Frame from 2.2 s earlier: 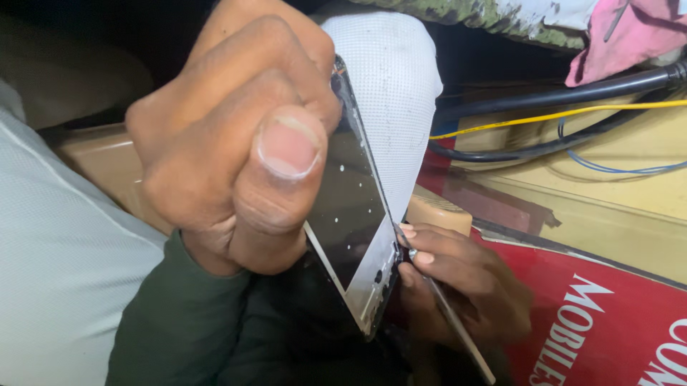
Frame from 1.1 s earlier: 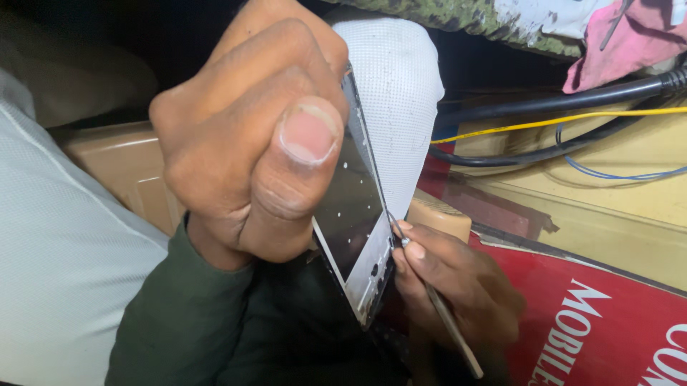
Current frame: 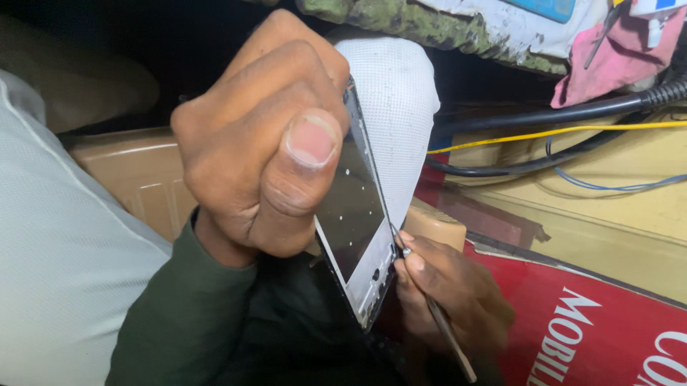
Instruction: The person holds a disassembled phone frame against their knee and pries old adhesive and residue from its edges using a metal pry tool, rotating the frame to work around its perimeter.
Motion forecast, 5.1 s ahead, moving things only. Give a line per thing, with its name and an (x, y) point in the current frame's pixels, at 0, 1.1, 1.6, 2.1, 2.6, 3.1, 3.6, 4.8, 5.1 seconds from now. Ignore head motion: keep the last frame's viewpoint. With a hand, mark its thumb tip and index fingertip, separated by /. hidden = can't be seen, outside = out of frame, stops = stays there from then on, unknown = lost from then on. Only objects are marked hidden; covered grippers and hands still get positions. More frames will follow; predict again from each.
black and silver phone frame: (352, 206) (366, 164) (365, 165) (336, 169) (326, 170) (320, 181) (321, 172) (340, 173) (361, 155)
metal scalpel-like pry tool: (433, 303) (436, 281) (434, 278) (428, 293) (428, 299) (427, 303) (428, 290) (430, 276) (432, 259)
left hand: (327, 131)/(330, 137) (341, 89)/(315, 150) (342, 84)/(319, 145) (305, 79)/(289, 144) (292, 53)/(273, 140) (276, 58)/(267, 141) (271, 71)/(269, 142) (313, 49)/(276, 134) (328, 51)/(292, 137)
right hand: (403, 260)/(422, 250) (400, 236)/(418, 228) (396, 231)/(417, 219) (389, 234)/(408, 225) (378, 233)/(400, 224) (378, 236)/(402, 225) (383, 228)/(406, 220) (383, 218)/(399, 198) (380, 201)/(398, 181)

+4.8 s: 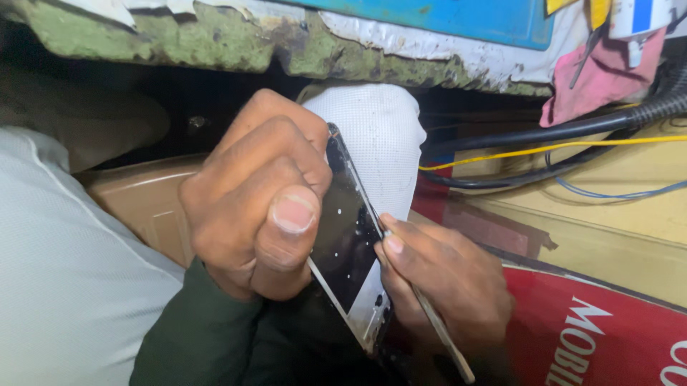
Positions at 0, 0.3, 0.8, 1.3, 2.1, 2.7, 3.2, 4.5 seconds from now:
black and silver phone frame: (342, 238) (356, 225) (385, 219) (371, 220) (317, 240) (300, 206) (291, 196) (285, 194)
metal scalpel-like pry tool: (421, 297) (421, 284) (431, 290) (430, 292) (396, 289) (387, 270) (380, 247) (371, 244)
left hand: (323, 175)/(298, 206) (331, 182)/(309, 205) (356, 165)/(320, 199) (335, 164)/(306, 197) (281, 167)/(278, 194) (273, 138)/(265, 188) (260, 133)/(262, 180) (270, 141)/(262, 177)
right hand: (383, 248)/(393, 235) (379, 235)/(391, 223) (382, 237)/(393, 214) (382, 234)/(389, 211) (363, 222)/(370, 206) (349, 210)/(352, 187) (343, 192)/(352, 170) (337, 191)/(341, 163)

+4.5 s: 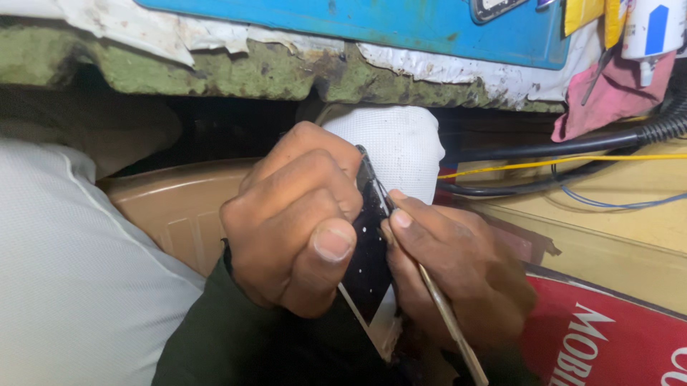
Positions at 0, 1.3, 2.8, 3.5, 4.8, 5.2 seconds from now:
black and silver phone frame: (367, 253) (357, 280) (341, 256) (343, 259) (337, 373) (261, 355)
metal scalpel-like pry tool: (428, 284) (422, 278) (430, 244) (420, 255) (439, 309) (440, 251)
left hand: (361, 211)/(336, 230) (341, 211)/(324, 230) (318, 169)/(315, 197) (320, 171)/(312, 200) (225, 327)/(250, 346) (98, 339)/(88, 380)
right hand: (388, 228)/(401, 209) (379, 215)/(383, 193) (381, 201)/(382, 176) (368, 210)/(371, 189) (400, 355)/(390, 315) (370, 279)/(373, 261)

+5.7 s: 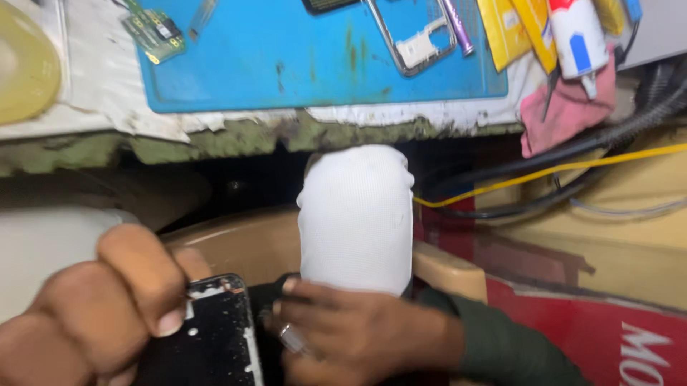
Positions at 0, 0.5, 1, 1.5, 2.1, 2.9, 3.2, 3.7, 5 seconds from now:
black and silver phone frame: (209, 343) (282, 362) (374, 263) (389, 267) (374, 237) (359, 226) (360, 217) (361, 218) (361, 225)
metal scalpel-like pry tool: (294, 340) (411, 328) (465, 303) (494, 264) (459, 224) (453, 234) (448, 215) (461, 188) (411, 279)
left hand: (80, 360)/(85, 371) (156, 319)/(213, 343) (332, 237)/(355, 207) (368, 244)/(400, 228) (364, 209)/(387, 216) (352, 197)/(359, 202) (352, 203)/(348, 216) (354, 210)/(345, 223) (362, 224)/(354, 232)
right hand: (318, 339)/(309, 315) (370, 350)/(345, 314) (412, 272)/(397, 259) (498, 279)/(461, 242) (417, 217)/(422, 203) (398, 236)/(421, 191) (394, 224)/(418, 174) (473, 187)/(451, 145) (404, 255)/(415, 247)

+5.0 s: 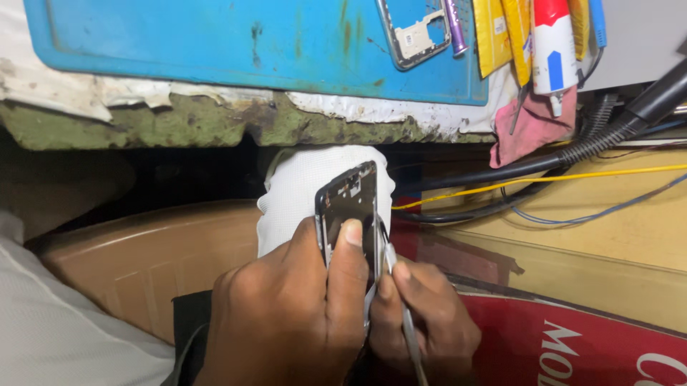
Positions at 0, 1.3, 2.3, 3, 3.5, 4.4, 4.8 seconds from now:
black and silver phone frame: (350, 241) (338, 249) (345, 258) (339, 251) (335, 251) (347, 261) (322, 257)
metal scalpel-like pry tool: (404, 306) (401, 312) (403, 338) (415, 277) (426, 284) (434, 310) (449, 366)
left hand: (353, 241)/(339, 249) (327, 199)/(334, 214) (337, 218)/(337, 213) (334, 206)/(335, 207) (327, 203)/(327, 216) (330, 218)/(332, 231) (303, 265)/(310, 243)
right hand: (393, 275)/(410, 267) (408, 318)/(402, 291) (388, 309)/(389, 286) (397, 255)/(402, 221) (379, 290)/(389, 275) (403, 316)/(401, 284) (449, 364)/(441, 298)

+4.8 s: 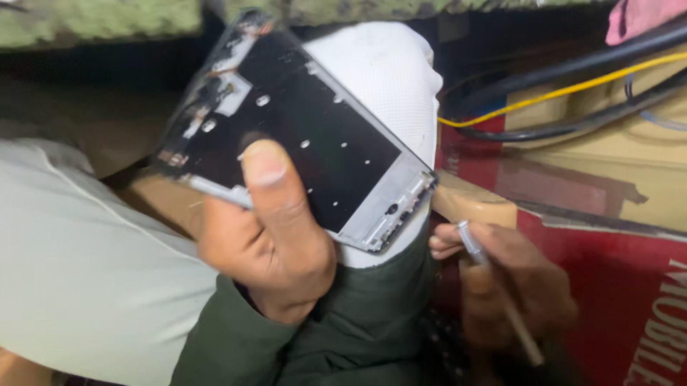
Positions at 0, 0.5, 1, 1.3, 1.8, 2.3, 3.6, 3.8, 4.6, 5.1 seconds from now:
black and silver phone frame: (306, 145) (295, 198) (269, 276) (276, 269) (274, 256) (268, 247) (271, 263) (267, 259) stops
metal scalpel-like pry tool: (496, 287) (477, 271) (493, 240) (472, 268) (486, 285) (480, 280) (455, 326) (455, 332) (457, 314) (453, 320)
left hand: (268, 149)/(298, 131) (276, 205)/(271, 196) (337, 253)/(325, 236) (337, 276)/(320, 254) (301, 265)/(286, 245) (283, 261)/(280, 242) (295, 272)/(299, 255) (294, 272)/(298, 252) (292, 269)/(296, 249) (291, 274)/(297, 255)
right hand: (495, 285)/(495, 208) (432, 230)/(457, 191) (459, 224)/(476, 169) (442, 240)/(454, 209) (435, 275)/(447, 226) (424, 243)/(440, 211) (408, 240)/(427, 221) (408, 237)/(424, 217) (402, 245)/(425, 218) (400, 237)/(424, 214)

